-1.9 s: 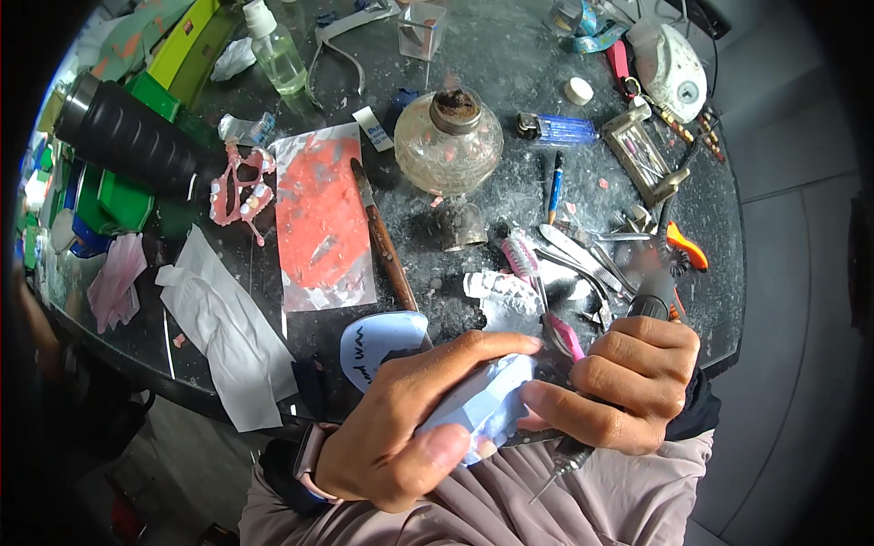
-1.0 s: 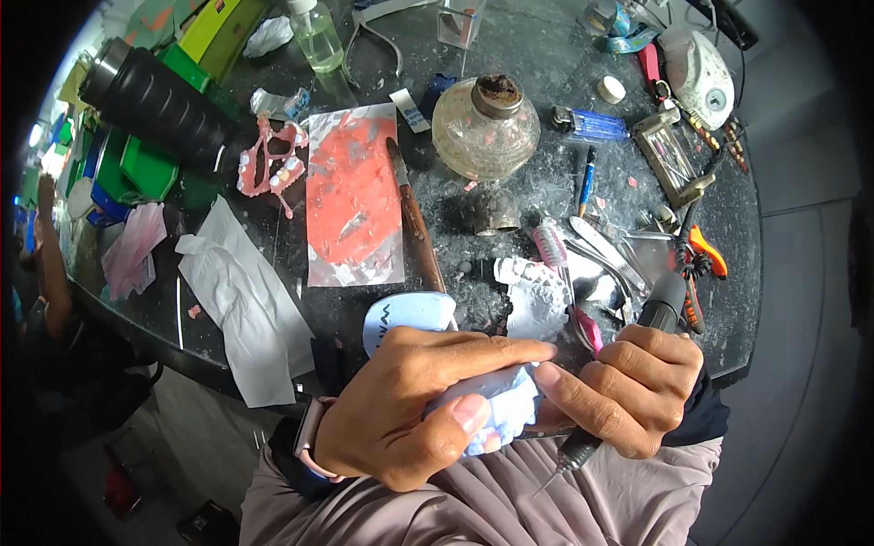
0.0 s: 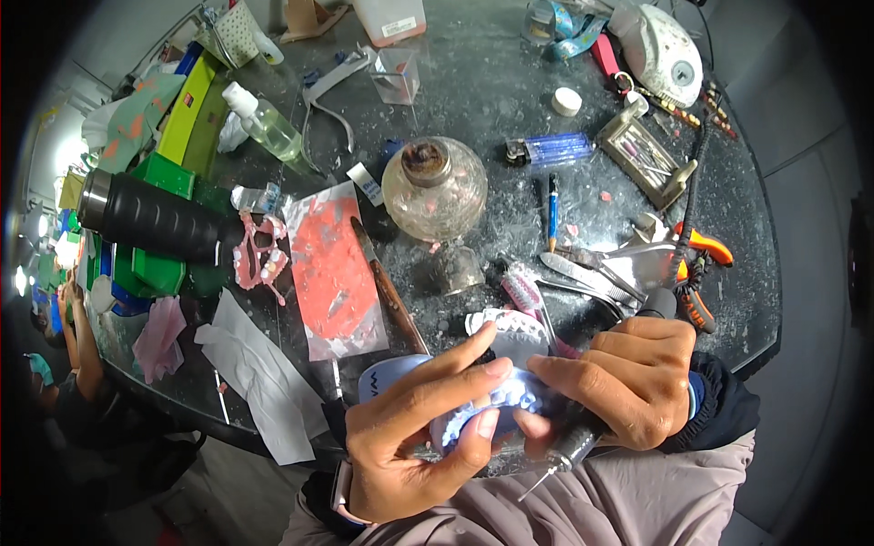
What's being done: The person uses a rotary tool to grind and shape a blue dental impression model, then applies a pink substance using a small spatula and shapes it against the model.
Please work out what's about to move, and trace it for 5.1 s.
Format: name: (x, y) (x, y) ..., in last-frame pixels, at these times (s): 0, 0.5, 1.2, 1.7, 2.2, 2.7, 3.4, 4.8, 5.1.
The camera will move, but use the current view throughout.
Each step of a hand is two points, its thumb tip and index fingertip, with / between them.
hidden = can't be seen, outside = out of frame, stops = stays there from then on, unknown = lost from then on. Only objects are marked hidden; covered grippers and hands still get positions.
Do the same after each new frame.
blue dental model with teeth: (489, 409) (484, 414) (486, 424) (489, 445) (487, 449) (445, 457) (445, 466) (498, 461) (492, 461)
corded rotary handpiece: (612, 385) (603, 390) (631, 395) (630, 418) (632, 422) (630, 395) (612, 407) (674, 415) (664, 418)
left hand: (488, 410)/(491, 358) (483, 418)/(490, 372) (525, 480)/(471, 337) (519, 486)/(481, 357) (518, 486)/(480, 358) (500, 478)/(480, 380) (507, 471)/(460, 400) (588, 497)/(519, 384) (576, 491)/(511, 391)
right hand: (571, 410)/(553, 359) (541, 410)/(550, 368) (540, 409)/(550, 350) (569, 417)/(539, 378) (562, 428)/(539, 380) (537, 459)/(608, 396) (544, 497)/(599, 399) (568, 434)/(591, 407) (558, 421)/(590, 401)

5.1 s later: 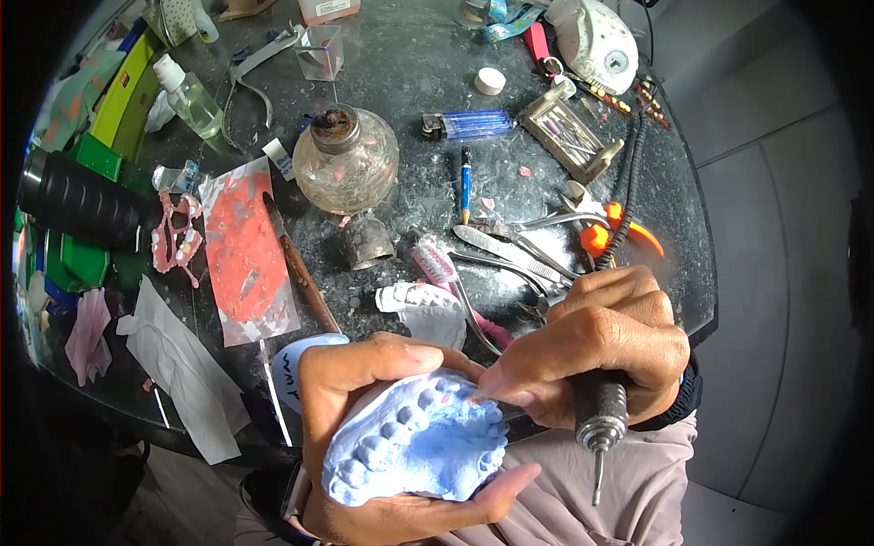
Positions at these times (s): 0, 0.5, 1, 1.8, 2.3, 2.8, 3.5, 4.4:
blue dental model with teeth: (415, 441) (375, 436) (379, 456) (388, 431) (445, 421) (445, 420) (438, 417) (429, 427)
corded rotary handpiece: (601, 385) (612, 389) (552, 369) (597, 362) (610, 373) (595, 399) (591, 393) (573, 381)
left hand: (515, 470)/(425, 361) (484, 477)/(374, 335) (487, 485)/(394, 377) (468, 476)/(354, 331) (518, 459)/(414, 343) (499, 400)/(420, 359) (470, 457)/(429, 322) (453, 464)/(474, 377)
right hand: (481, 394)/(514, 370) (494, 410)/(504, 376) (487, 455)/(522, 352) (480, 454)/(505, 335) (484, 384)/(494, 350) (488, 384)/(500, 369) (513, 405)/(497, 387) (497, 409)/(523, 364)

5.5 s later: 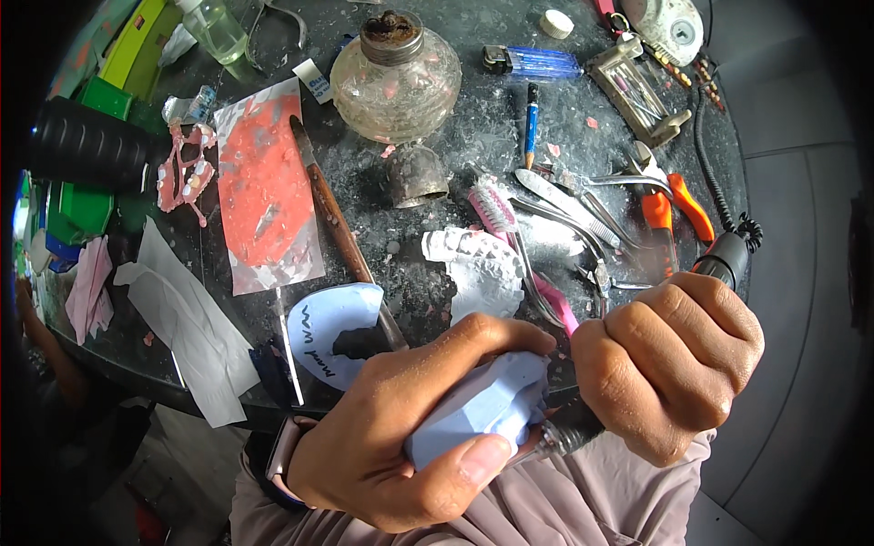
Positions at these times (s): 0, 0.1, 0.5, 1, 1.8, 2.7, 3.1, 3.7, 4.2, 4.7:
blue dental model with teeth: (482, 408) (483, 408) (481, 407) (481, 408) (480, 409) (445, 412) (334, 393) (260, 367) (390, 377) (458, 398)
corded rotary handpiece: (642, 358) (643, 358) (642, 357) (643, 358) (644, 359) (651, 319) (641, 283) (614, 277) (631, 302) (620, 342)
left hand: (511, 459)/(515, 341) (511, 459)/(515, 341) (519, 454)/(515, 344) (516, 451)/(515, 343) (510, 456)/(515, 331) (448, 475)/(498, 320) (341, 445)/(373, 322) (240, 397)/(289, 283) (358, 463)/(407, 245) (465, 460)/(488, 309)
right hand: (573, 376)/(593, 330) (572, 375)/(593, 330) (573, 384)/(598, 330) (578, 393)/(598, 330) (573, 379)/(595, 336) (593, 350)/(619, 315) (554, 318)/(611, 257) (536, 300)/(591, 240) (518, 354)/(582, 245) (563, 358)/(581, 314)

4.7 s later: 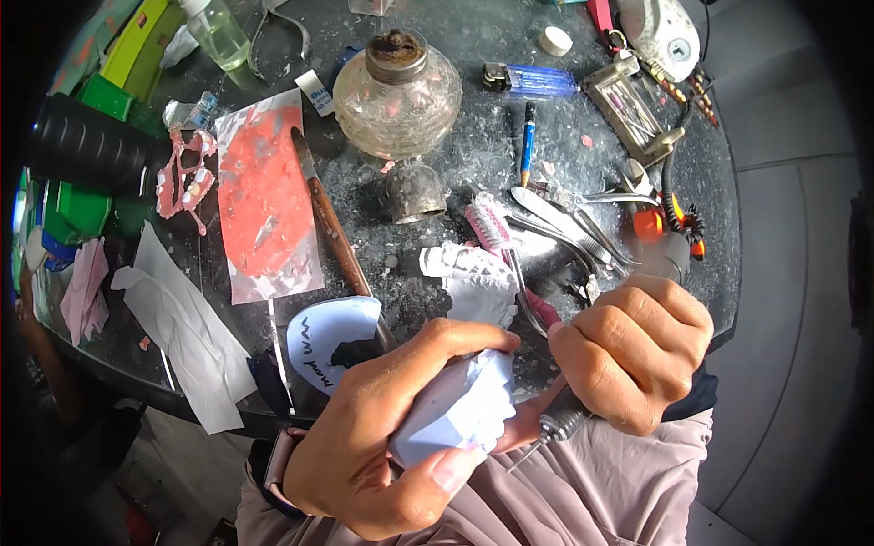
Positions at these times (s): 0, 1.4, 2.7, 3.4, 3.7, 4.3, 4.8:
left hand: (467, 466)/(486, 323) (489, 454)/(486, 335) (486, 467)/(489, 335) (495, 470)/(490, 350) (496, 475)/(491, 349) (502, 479)/(491, 354) (503, 466)/(489, 364)
right hand: (557, 369)/(575, 328) (546, 365)/(567, 333) (545, 372)/(566, 335) (541, 371)/(566, 349) stops

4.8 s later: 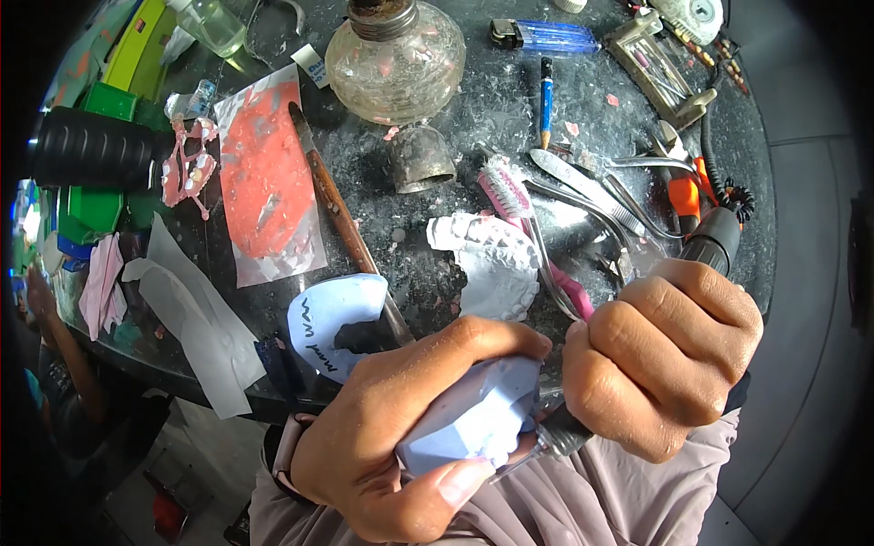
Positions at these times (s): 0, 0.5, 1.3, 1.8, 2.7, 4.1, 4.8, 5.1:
blue dental model with teeth: (474, 416) (472, 419) (471, 410) (486, 389) (479, 380) (483, 425) (471, 435) (469, 433)
corded rotary handpiece: (642, 341) (637, 347) (636, 361) (652, 362) (640, 358) (653, 346) (631, 374) (627, 370)
left hand: (500, 482)/(504, 351) (476, 503)/(513, 344) (449, 443)/(497, 327) (495, 416)/(523, 370) (486, 390)/(499, 344) (491, 422)/(501, 380) (487, 434)/(478, 395) (495, 436)/(500, 401)
right hand: (561, 366)/(589, 337) (560, 375)/(592, 343) (534, 384)/(532, 340) (551, 366)/(573, 302) (529, 368)/(561, 306) (533, 473)/(631, 330) (530, 507)/(617, 364) (530, 505)/(616, 362)

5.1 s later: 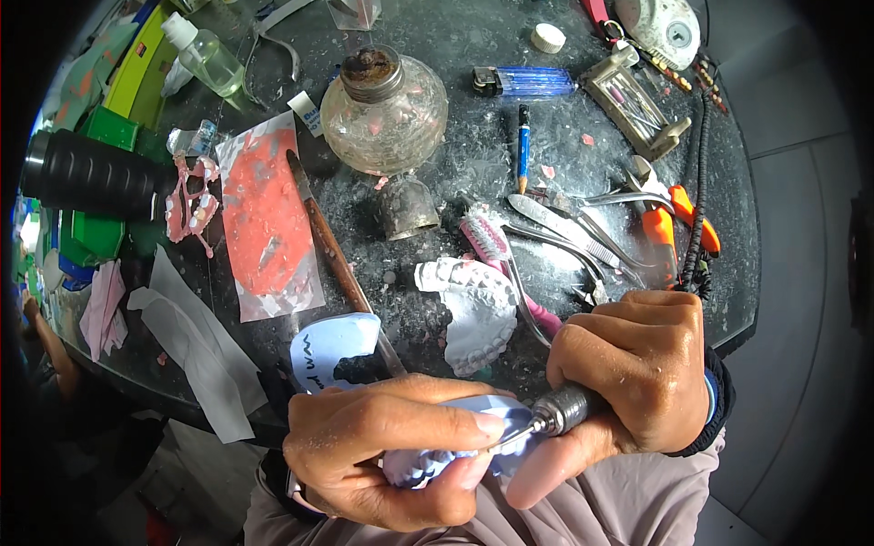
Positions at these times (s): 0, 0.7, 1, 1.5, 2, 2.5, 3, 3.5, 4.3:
blue dental model with teeth: (457, 446) (458, 445) (459, 445) (458, 445) (459, 444) (452, 431) (440, 418) (435, 411) (452, 407)
corded rotary handpiece: (598, 390) (597, 392) (598, 392) (598, 391) (597, 382) (596, 373) (619, 409) (619, 408) (631, 407)
left hand: (481, 450)/(482, 418) (485, 448)/(483, 410) (485, 446)/(482, 410) (486, 445)/(481, 411) (489, 443)/(485, 406) (468, 426)/(465, 387) (453, 403)/(447, 368) (442, 415)/(424, 353) (438, 410)/(434, 318)
right hand: (515, 510)/(589, 384) (504, 502)/(586, 380) stops

